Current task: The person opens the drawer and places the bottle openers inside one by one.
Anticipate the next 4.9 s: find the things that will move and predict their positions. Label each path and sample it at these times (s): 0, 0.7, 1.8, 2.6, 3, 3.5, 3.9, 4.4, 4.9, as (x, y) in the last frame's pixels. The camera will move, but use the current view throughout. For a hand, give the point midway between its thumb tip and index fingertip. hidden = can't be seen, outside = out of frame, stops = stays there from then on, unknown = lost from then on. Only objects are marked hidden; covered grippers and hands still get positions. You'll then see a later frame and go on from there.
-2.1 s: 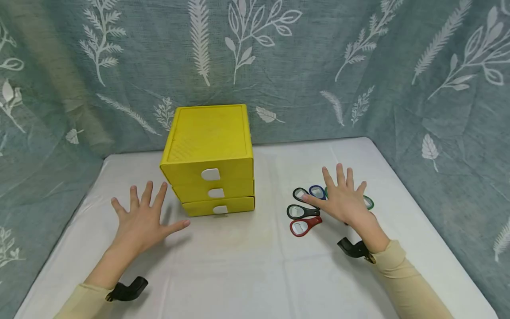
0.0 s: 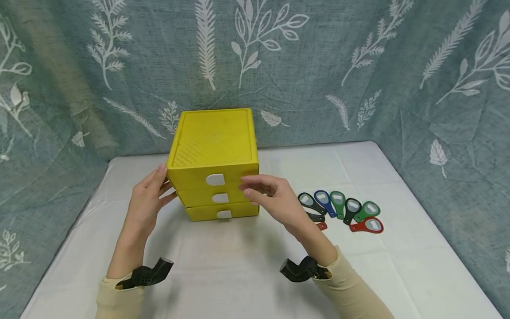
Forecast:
yellow top drawer with white handle: (214, 177) (214, 177) (214, 179) (213, 177) (213, 179) (211, 186) (210, 195) stops
right hand: (233, 186) (222, 182) (217, 180) (213, 176) (212, 179) (210, 193) (210, 208) (210, 211) (212, 212)

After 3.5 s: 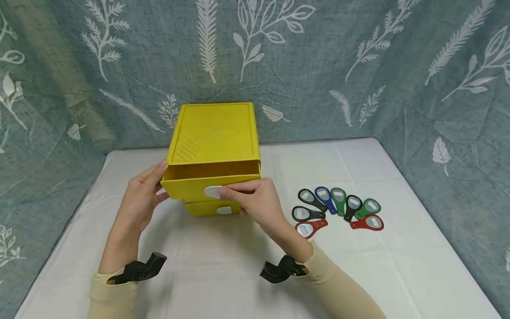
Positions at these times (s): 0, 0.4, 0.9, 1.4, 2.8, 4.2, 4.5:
yellow top drawer with white handle: (212, 183) (211, 192) stops
right hand: (212, 191) (212, 207) (212, 209) (213, 211) (311, 214) (308, 222) (308, 222)

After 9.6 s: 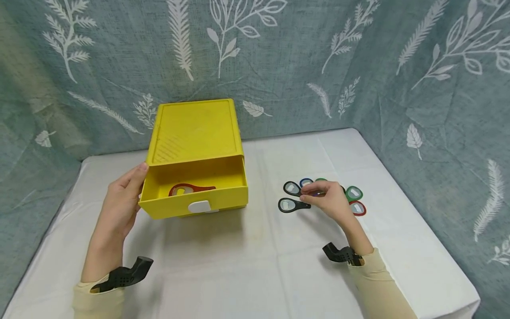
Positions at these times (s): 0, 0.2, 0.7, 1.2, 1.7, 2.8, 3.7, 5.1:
black bottle opener: (293, 205) (293, 205) (293, 205) (292, 204) (293, 205) (292, 206) (289, 208) (286, 214)
right hand: (290, 193) (290, 194) (292, 194) (291, 197) (291, 200) (289, 206) (286, 208) (283, 211)

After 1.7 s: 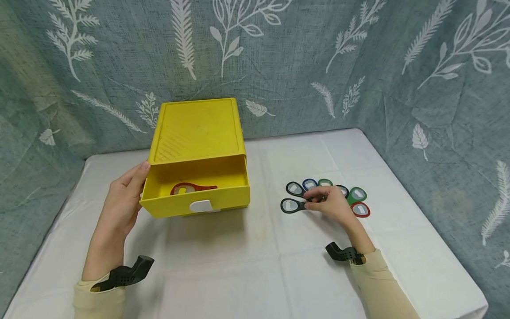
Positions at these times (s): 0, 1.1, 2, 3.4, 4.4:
black bottle opener: (296, 206) (295, 207) (292, 209) stops
right hand: (293, 200) (291, 207) (288, 209) stops

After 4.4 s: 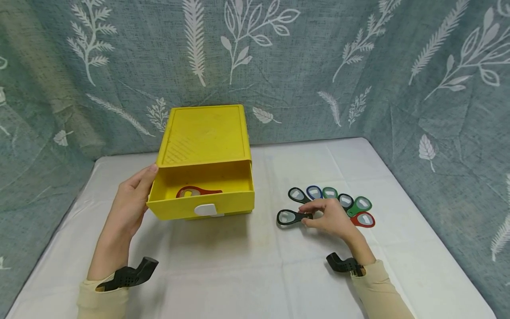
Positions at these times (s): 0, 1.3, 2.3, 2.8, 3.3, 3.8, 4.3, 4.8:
black bottle opener: (293, 217) (251, 161) (206, 191) stops
right hand: (290, 216) (256, 163) (225, 160) (286, 170) (296, 187) (294, 194) (294, 198) (291, 200)

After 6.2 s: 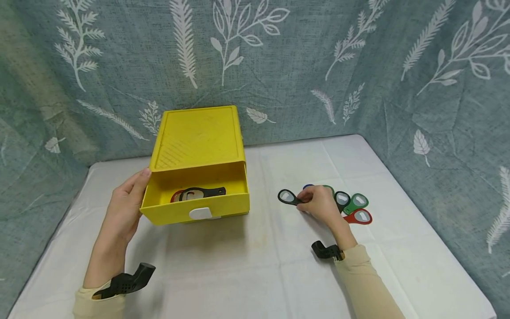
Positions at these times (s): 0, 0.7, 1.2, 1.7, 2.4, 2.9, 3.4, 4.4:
black bottle opener: (292, 198) (290, 203) (289, 203) (288, 204) (285, 194) (280, 177) (262, 167) (215, 164)
right hand: (286, 201) (285, 199) (284, 200) (283, 201) (281, 192) (280, 178) (265, 169) (218, 164)

